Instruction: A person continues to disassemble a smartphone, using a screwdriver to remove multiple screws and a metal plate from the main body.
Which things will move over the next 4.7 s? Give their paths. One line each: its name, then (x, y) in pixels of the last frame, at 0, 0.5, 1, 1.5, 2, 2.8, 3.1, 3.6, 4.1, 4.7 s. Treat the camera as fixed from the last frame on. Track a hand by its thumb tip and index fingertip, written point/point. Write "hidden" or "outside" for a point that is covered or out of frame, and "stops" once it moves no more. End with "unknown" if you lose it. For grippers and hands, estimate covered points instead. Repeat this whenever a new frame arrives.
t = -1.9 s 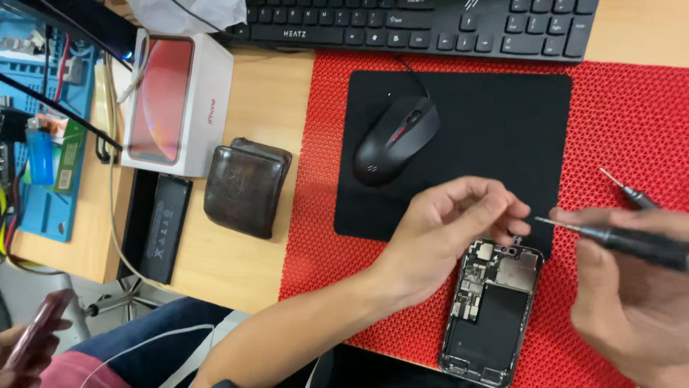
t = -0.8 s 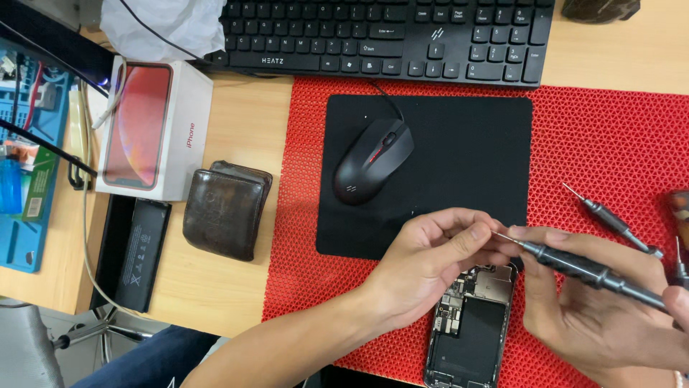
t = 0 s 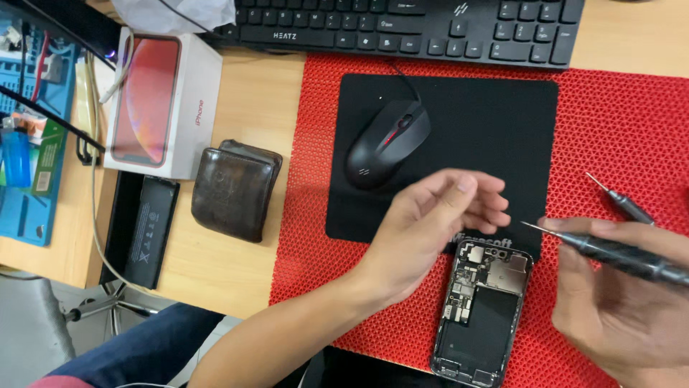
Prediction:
dark precision screwdriver: (619, 254) (623, 213) (574, 225) (514, 238) (502, 237) (586, 197) (588, 226) (571, 253) (547, 267) (555, 280)
left hand: (471, 187)/(499, 193) (371, 148)/(388, 141) (442, 263)/(457, 239) (439, 278)/(449, 237) (437, 281)/(448, 243) (399, 319)/(450, 240) (378, 254)/(452, 220) (462, 302)/(473, 262) (459, 300)/(469, 256) (457, 298)/(465, 255)
right hand: (564, 244)/(589, 230) (599, 213)/(604, 195) (534, 240)/(552, 210) (485, 266)/(544, 211) (478, 266)/(530, 209) (551, 214)/(562, 195) (543, 250)/(559, 223) (532, 270)/(635, 220) (507, 273)/(557, 244) (508, 277)/(516, 263)

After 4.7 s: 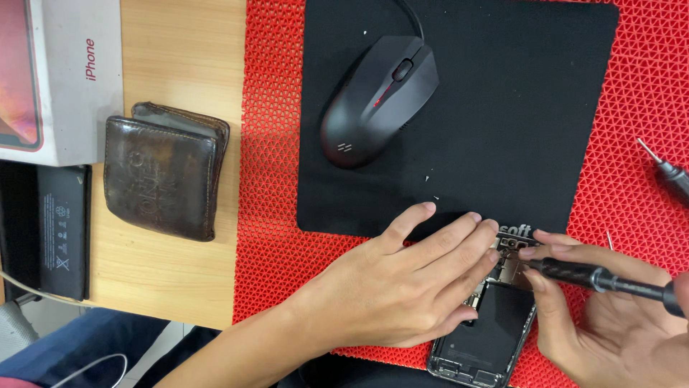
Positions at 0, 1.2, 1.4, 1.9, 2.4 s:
dark precision screwdriver: (590, 277) (556, 292) (558, 293) stops
right hand: (530, 270)/(540, 253) (575, 315)/(568, 284) (568, 310)/(592, 313) (568, 348)/(584, 320) (586, 328)/(583, 320)

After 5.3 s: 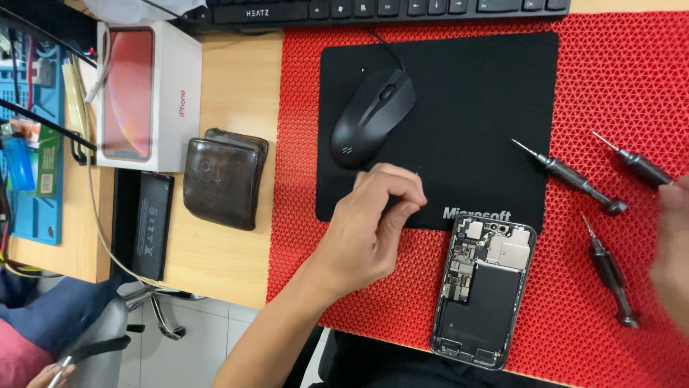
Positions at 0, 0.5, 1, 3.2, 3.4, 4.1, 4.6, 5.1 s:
dark precision screwdriver: (646, 169) (646, 169) (646, 169) (648, 150) (633, 143) (677, 210) (634, 282) (633, 280)
left hand: (410, 206)/(418, 211) (416, 223)/(405, 214) (431, 220)/(416, 210) (444, 203)/(432, 178) (448, 191)/(435, 164) (460, 245)/(443, 214) (470, 264)/(450, 227) (477, 264)/(459, 231)

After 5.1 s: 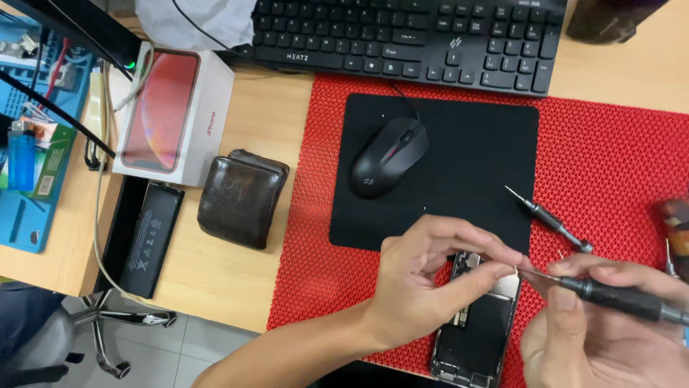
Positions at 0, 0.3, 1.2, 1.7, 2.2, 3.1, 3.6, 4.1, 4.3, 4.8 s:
dark precision screwdriver: (622, 299) (618, 297) (616, 290) (609, 292) (616, 313) (530, 295) (495, 291) (504, 288) (500, 287) (515, 286)
opened smartphone body: (476, 323) (476, 323) (476, 323) (476, 323) (476, 323) (476, 323) (476, 323) (476, 323) (476, 323) (487, 306)
left hand: (508, 279)/(494, 250) (509, 277)/(494, 247) (510, 272)/(496, 230) (511, 276)/(494, 228) (446, 246)/(474, 241) (437, 236)/(441, 259) (434, 237)/(438, 255) (427, 228)/(433, 239) (422, 233)/(437, 233) (541, 384)/(489, 292)
right hand: (561, 273)/(568, 291) (550, 272)/(588, 282) (552, 268)/(567, 280) (552, 262)/(577, 275) (566, 303)/(588, 287) (499, 293)/(559, 282) (504, 315)/(492, 291) (527, 310)/(517, 268) (534, 303)/(515, 269) (541, 302)/(517, 268)

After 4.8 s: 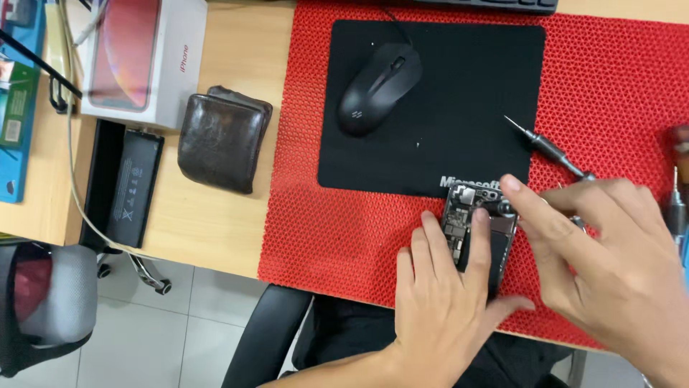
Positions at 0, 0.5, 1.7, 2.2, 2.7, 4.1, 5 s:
dark precision screwdriver: (506, 206) (516, 231) (477, 156) (489, 167) (476, 164) hidden (557, 163)
opened smartphone body: (478, 239) (495, 257) (474, 212) stops
left hand: (529, 309)/(479, 217) (517, 295)/(485, 240) (412, 149)/(421, 149) (396, 155)/(410, 132) (401, 155)/(407, 142) (471, 85)/(465, 93) (465, 159)/(469, 154)
right hand: (533, 222)/(509, 184) (548, 253)/(518, 209) (506, 169)/(485, 132) (512, 196)/(511, 145) (509, 173)/(490, 146) (533, 163)/(506, 127) (517, 169)/(536, 143)

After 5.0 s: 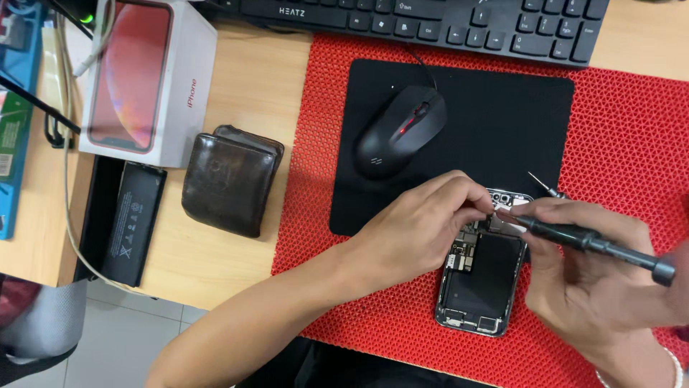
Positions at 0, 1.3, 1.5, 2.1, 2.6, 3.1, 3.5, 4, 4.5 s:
dark precision screwdriver: (576, 237) (565, 248) (560, 249) (556, 247) (567, 246) (498, 270) (492, 270) stops
left hand: (479, 220)/(484, 216) (477, 223)/(486, 221) (478, 225)/(486, 222) (480, 224)/(486, 219) (464, 205)/(479, 177) (441, 201)/(471, 179) (438, 203)/(471, 179) (439, 205)/(467, 178) (433, 201)/(466, 179)
right hand: (533, 238)/(554, 212) (527, 246)/(652, 255) (520, 248)/(637, 256) (517, 248)/(631, 252) (520, 244)/(546, 219) (486, 282)/(523, 264) (474, 282)/(509, 267) (497, 292)/(492, 257) (505, 292)/(499, 268)

